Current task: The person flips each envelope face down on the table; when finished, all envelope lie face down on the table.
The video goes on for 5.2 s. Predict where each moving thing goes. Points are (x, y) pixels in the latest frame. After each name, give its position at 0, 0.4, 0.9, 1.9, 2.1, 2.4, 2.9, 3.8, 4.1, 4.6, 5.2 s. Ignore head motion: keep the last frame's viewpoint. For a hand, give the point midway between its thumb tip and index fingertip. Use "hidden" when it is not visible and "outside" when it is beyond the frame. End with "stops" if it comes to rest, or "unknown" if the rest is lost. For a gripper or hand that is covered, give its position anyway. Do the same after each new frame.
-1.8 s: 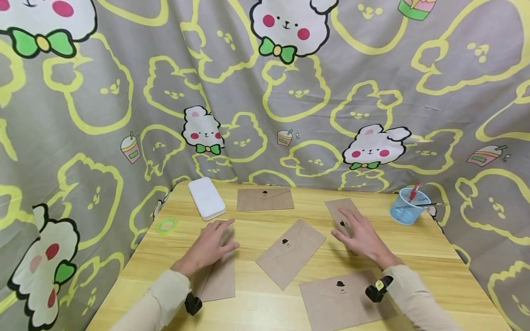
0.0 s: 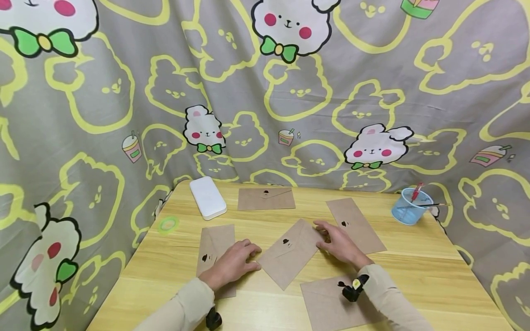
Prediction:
brown paper envelope: (291, 254) (292, 254) (292, 254) (292, 249) (292, 249) (291, 249) (292, 248) (289, 235) (289, 235) (290, 237) (292, 242)
left hand: (261, 262) (262, 262) (262, 261) (260, 254) (257, 250) (255, 250) (252, 248) (249, 241) (248, 241) (250, 244) (254, 251)
right hand: (316, 234) (317, 233) (321, 233) (325, 230) (326, 233) (328, 236) (330, 240) (331, 234) (330, 233) (329, 231) (327, 235)

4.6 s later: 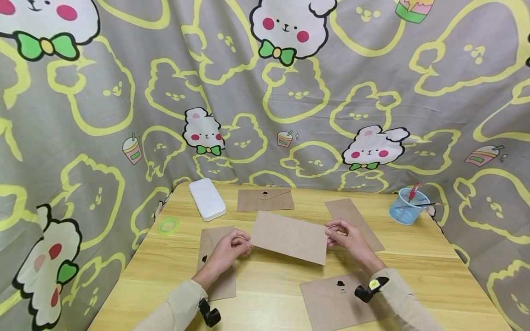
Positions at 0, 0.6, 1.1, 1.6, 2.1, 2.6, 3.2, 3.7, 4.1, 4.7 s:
left hand: (249, 244) (254, 252) (255, 252) (256, 254) (267, 261) (281, 269) (293, 279) (299, 282) (298, 283) (300, 287)
right hand: (328, 231) (326, 235) (326, 237) (331, 237) (358, 248) (385, 266) (391, 284) (385, 285) stops

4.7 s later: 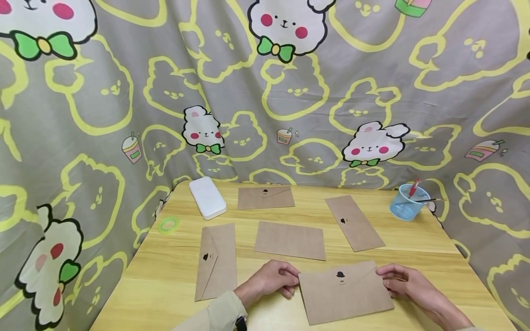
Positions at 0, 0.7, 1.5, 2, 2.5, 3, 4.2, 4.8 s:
brown paper envelope: (344, 291) (343, 286) (339, 276) (337, 273) (337, 259) (336, 262) (339, 293) (340, 291)
left hand: (301, 284) (299, 276) (299, 273) (295, 267) (296, 257) (295, 257) (296, 283) (277, 265)
right hand: (383, 282) (380, 278) (377, 271) (379, 269) (382, 267) (385, 270) (390, 297) (374, 267)

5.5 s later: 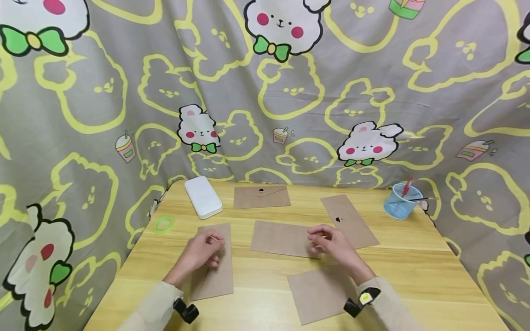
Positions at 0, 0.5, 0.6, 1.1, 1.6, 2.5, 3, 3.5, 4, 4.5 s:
brown paper envelope: (215, 263) (215, 263) (215, 263) (215, 263) (213, 260) (215, 256) (222, 246) (227, 252) (228, 251) (227, 247)
left hand: (223, 244) (198, 248) (196, 250) (191, 257) (189, 257) (197, 259) (200, 261) (200, 263) (197, 259) (189, 252)
right hand: (311, 237) (276, 238) (269, 241) (240, 253) (229, 255) (230, 254) (237, 246) (253, 231) (261, 232) (266, 235)

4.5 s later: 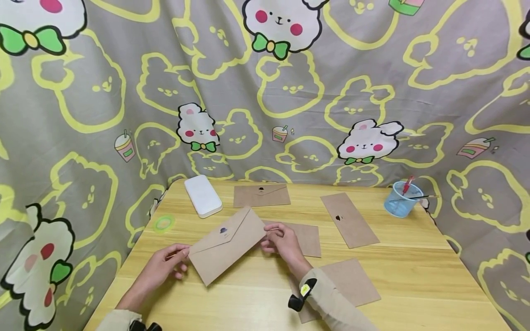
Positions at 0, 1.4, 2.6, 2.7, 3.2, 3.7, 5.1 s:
brown paper envelope: (227, 246) (221, 236) (215, 264) stops
left hand: (189, 251) (177, 238) (176, 246) (176, 246) (193, 240) (240, 236) (321, 233)
right hand: (266, 233) (262, 232) (248, 274) (248, 274) (278, 250) (317, 228) (375, 217)

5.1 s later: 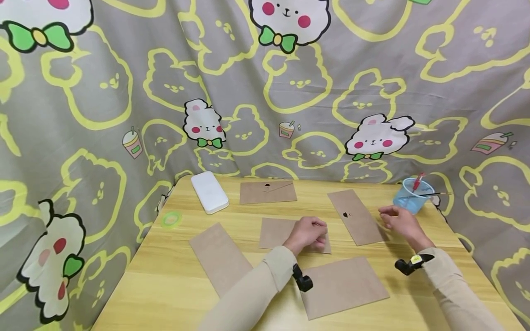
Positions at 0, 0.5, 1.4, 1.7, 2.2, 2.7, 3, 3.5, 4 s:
brown paper envelope: (357, 216) (357, 216) (359, 217) (360, 211) (358, 212) (360, 223) (358, 228) (345, 227) (332, 222)
left hand: (329, 230) (351, 234) (355, 236) (353, 234) (349, 234) (342, 240) (335, 241) (315, 229) (297, 216)
right hand: (384, 214) (382, 217) (382, 219) (381, 220) (376, 223) (383, 209) (388, 208) (382, 218) (375, 224)

